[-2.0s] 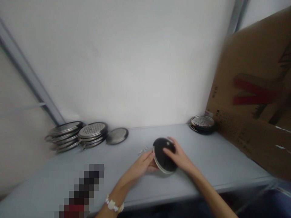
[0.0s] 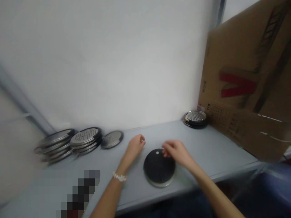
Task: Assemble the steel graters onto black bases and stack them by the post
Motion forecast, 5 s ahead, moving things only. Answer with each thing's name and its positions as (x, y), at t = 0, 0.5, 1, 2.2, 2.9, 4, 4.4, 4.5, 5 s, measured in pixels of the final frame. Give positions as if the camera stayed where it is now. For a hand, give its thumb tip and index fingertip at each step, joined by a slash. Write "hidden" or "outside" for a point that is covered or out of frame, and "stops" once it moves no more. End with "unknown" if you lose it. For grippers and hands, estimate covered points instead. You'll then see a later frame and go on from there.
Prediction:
left hand: (146, 145)/(147, 143) (142, 148)/(143, 147) (157, 158)/(152, 161) (157, 154)/(154, 154) (152, 150)/(148, 152) (158, 163)/(159, 162) (162, 180)/(163, 184) (162, 180)/(163, 185) (161, 182)/(164, 188)
right hand: (160, 144)/(163, 152) (160, 148)/(165, 156) (151, 166)/(155, 171) (158, 159)/(156, 164) (157, 158)/(155, 165) (158, 169)/(154, 163) (169, 180)/(161, 183) (169, 182)/(161, 184) (170, 184)/(161, 185)

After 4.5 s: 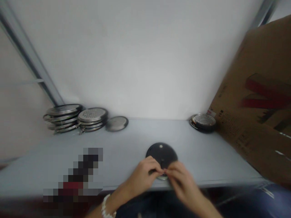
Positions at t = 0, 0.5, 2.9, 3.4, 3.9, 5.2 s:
perforated steel disc: (204, 119) (204, 119) (204, 119) (204, 119) hidden (134, 145)
round black plastic base: (206, 128) (206, 128) (206, 128) (203, 127) hidden (162, 151)
right hand: (171, 175)/(163, 175) (171, 177)/(162, 176) (169, 151)/(166, 149) (205, 130)/(207, 126) unknown

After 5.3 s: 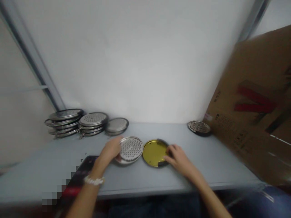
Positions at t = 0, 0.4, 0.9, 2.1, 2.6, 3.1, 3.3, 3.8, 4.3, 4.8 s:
perforated steel disc: (130, 148) (130, 149) (129, 150) (131, 151) (152, 155) (157, 157) (158, 158) (158, 159) (159, 162) (159, 161)
round gold plate: (155, 153) (161, 153) (162, 163) stops
round black plastic base: (163, 155) (168, 153) (180, 149) stops
left hand: (116, 145)/(124, 141) (139, 146)/(141, 144) (144, 156)/(146, 154) (131, 139)/(128, 129) (147, 145)/(143, 133) (155, 157)/(155, 143) (156, 161)/(159, 147) (155, 161)/(157, 149) (157, 166)/(158, 153) (158, 165)/(159, 154)
right hand: (164, 157)/(166, 154) (172, 150)/(169, 148) (188, 146)/(183, 142) (171, 150)/(168, 151) (171, 150)/(169, 150) (173, 151)/(167, 151) (174, 152)/(167, 152) (166, 169)/(163, 152) (164, 180)/(161, 149) (164, 180)/(161, 150)

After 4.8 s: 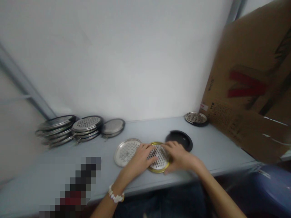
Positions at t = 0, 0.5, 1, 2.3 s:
left hand: (157, 161)/(157, 150) (155, 165)/(158, 148) (157, 169)/(158, 150) (149, 158)/(148, 150)

